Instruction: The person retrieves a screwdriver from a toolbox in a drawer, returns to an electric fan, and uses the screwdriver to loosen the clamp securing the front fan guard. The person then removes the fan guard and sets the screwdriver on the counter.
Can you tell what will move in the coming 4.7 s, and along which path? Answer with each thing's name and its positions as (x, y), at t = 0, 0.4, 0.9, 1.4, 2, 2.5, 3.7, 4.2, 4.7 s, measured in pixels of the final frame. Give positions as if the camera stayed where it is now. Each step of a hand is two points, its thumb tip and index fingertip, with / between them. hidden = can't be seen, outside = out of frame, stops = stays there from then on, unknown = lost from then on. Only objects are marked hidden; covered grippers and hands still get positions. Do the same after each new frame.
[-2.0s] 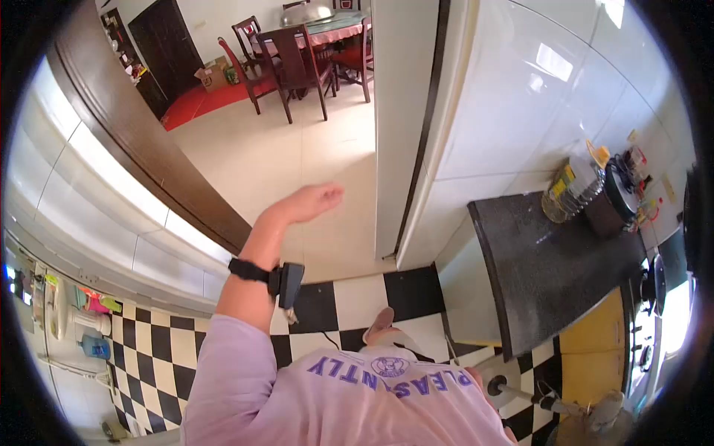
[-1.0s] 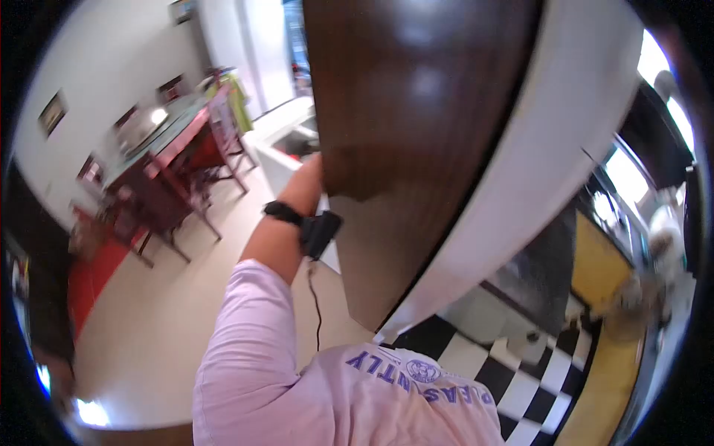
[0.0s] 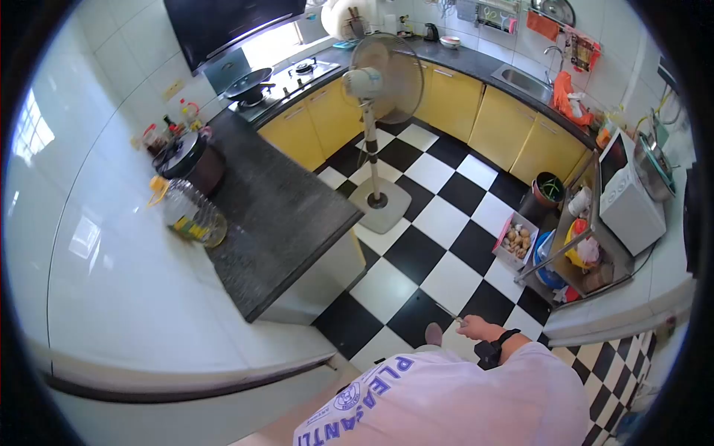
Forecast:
pedestal fan with wire guard: (374, 95) (374, 95) (374, 95) (377, 91) (386, 89) (410, 84) (415, 72) stops
clear-handled screwdriver: (455, 317) (493, 224) (510, 159) (506, 137) (509, 137) (509, 143) (519, 103) (494, 62) (483, 64)
left hand: (244, 410)/(242, 409) (369, 265)/(365, 262) (394, 119)/(372, 116) (375, 105)/(360, 103) (375, 102)/(366, 101) (393, 88)/(389, 87) (386, 153)/(382, 154) (474, 87)/(472, 89) (467, 49)/(466, 51)
right hand: (456, 328)/(464, 326) (489, 236)/(494, 237) (506, 168)/(509, 170) (504, 147)/(507, 148) (506, 146)/(509, 148) (506, 151)/(509, 152) (518, 109)/(520, 112) (496, 68)/(496, 70) (486, 67)/(486, 66)

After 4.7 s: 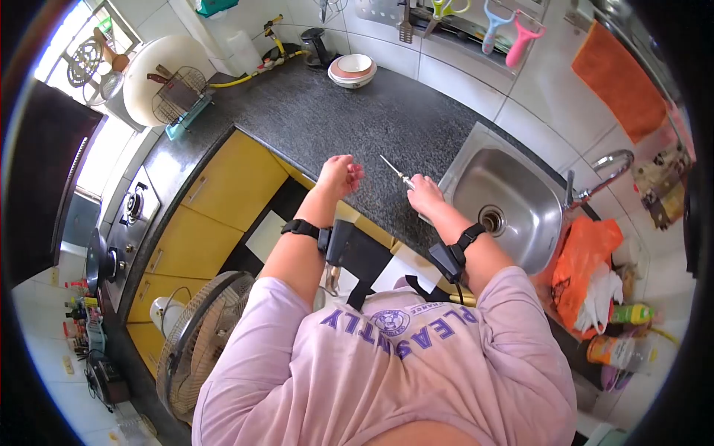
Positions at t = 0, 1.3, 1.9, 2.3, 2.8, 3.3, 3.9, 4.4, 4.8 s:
clear-handled screwdriver: (404, 178) (382, 149) hidden hidden hidden hidden (391, 157) (344, 164) (249, 224)
stack of white and pink bowls: (353, 70) (352, 72) (262, 89) (223, 104) (203, 122) stops
dark kettle with black lid: (317, 48) (317, 48) (317, 48) (294, 53) (223, 89) (217, 93) stops
left hand: (353, 153)/(352, 153) (339, 77)/(336, 80) (252, 97)/(254, 100) (217, 114)/(220, 117) (200, 132)/(203, 135) (194, 134)/(199, 146) (307, 87)/(303, 83) (281, 186)/(280, 179) (258, 400)/(259, 400)
right hand: (410, 187)/(414, 179) (385, 109)/(387, 101) (311, 54)/(332, 48) (291, 53)/(301, 55) (223, 89)/(232, 83) (300, 101)/(300, 93) (405, 173)/(406, 162) (343, 174)/(346, 175) (258, 234)/(261, 235)

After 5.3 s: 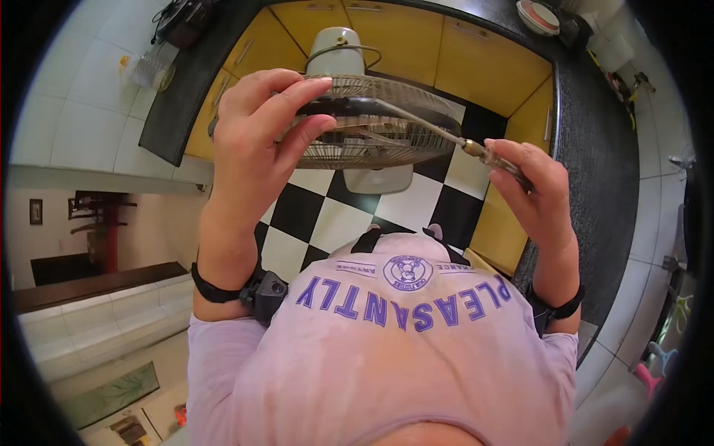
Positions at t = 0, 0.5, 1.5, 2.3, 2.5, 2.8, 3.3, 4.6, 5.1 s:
clear-handled screwdriver: (473, 148) (455, 132) (445, 116) (450, 103) (442, 115) (441, 115) (461, 102) (456, 111) (463, 112)
left hand: (323, 116)/(324, 84) (328, 116)/(337, 82) (332, 113)/(344, 84) (329, 112)/(341, 82) (330, 114)/(340, 85) (307, 119)/(312, 91) (307, 115)/(315, 90) (318, 114)/(323, 91) (320, 115)/(326, 92)
right hand: (494, 171)/(494, 143) (484, 150)/(478, 124) (476, 135)/(482, 120) (487, 115)/(469, 112) (470, 131)/(468, 129) (473, 149)/(476, 112) (472, 142)/(471, 111) (484, 135)/(471, 114) (477, 129)/(468, 126)

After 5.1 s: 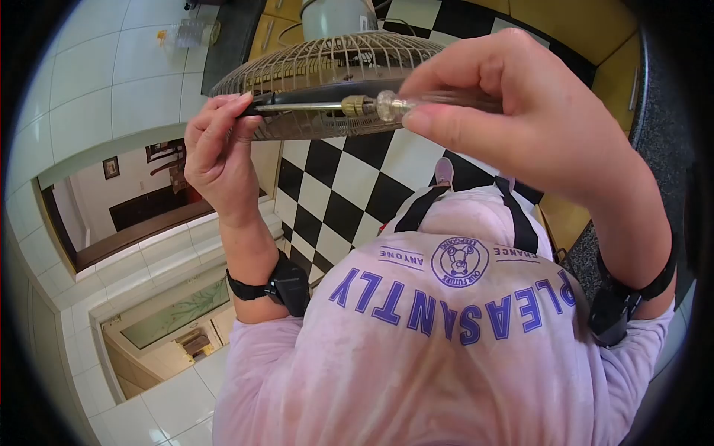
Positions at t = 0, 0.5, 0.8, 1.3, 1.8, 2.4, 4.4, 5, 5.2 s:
clear-handled screwdriver: (368, 106) (370, 93) (357, 92) (372, 95) (370, 99) (373, 98) (369, 91) stops
left hand: (254, 114)/(244, 96) (257, 106)/(246, 87) (267, 104)/(255, 86) (268, 100)/(254, 82) (251, 112)/(229, 98) (253, 113)/(230, 98) unknown
right hand: (419, 122)/(418, 111) (409, 76)/(437, 92) (408, 104)/(447, 99) (425, 75)/(443, 130) (415, 128)/(445, 98) (395, 103)/(438, 93) (422, 88)/(462, 89) (450, 124)/(439, 79) (421, 134)/(434, 76)

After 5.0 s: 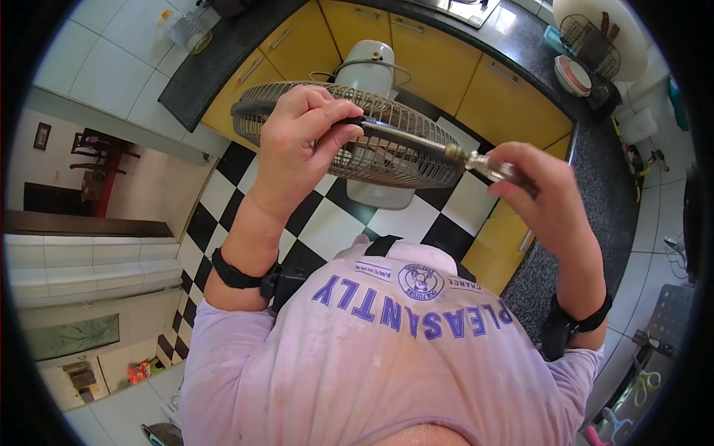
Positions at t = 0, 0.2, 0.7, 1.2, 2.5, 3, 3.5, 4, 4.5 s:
right hand: (498, 181)/(501, 159) (489, 182)/(495, 157) (506, 153)/(503, 144) (492, 175)/(500, 163) (499, 164)/(490, 182) (505, 176)/(520, 156) (517, 156)/(520, 139) (511, 154)/(506, 162) (517, 138)/(509, 150)

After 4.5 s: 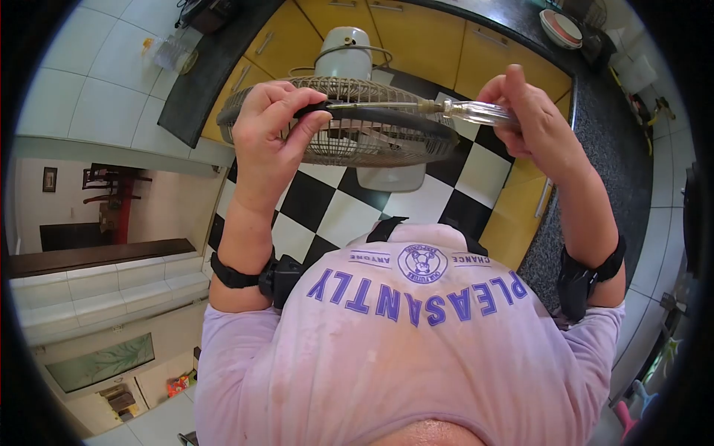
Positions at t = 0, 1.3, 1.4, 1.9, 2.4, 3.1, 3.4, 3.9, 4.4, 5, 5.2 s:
clear-handled screwdriver: (431, 107) (432, 124) (437, 120) (424, 136) (436, 116) (437, 106) (432, 116) (431, 121) (429, 134) (427, 135) (419, 140)
right hand: (489, 92)/(487, 108) (482, 132)/(476, 128) (491, 125)/(478, 128) (470, 158)/(479, 145) (488, 107)/(489, 103) (501, 97)/(488, 99) (495, 113)/(495, 105) (481, 139)/(480, 130) (471, 135)/(481, 169) (467, 133)/(473, 162) (460, 152)/(475, 158)

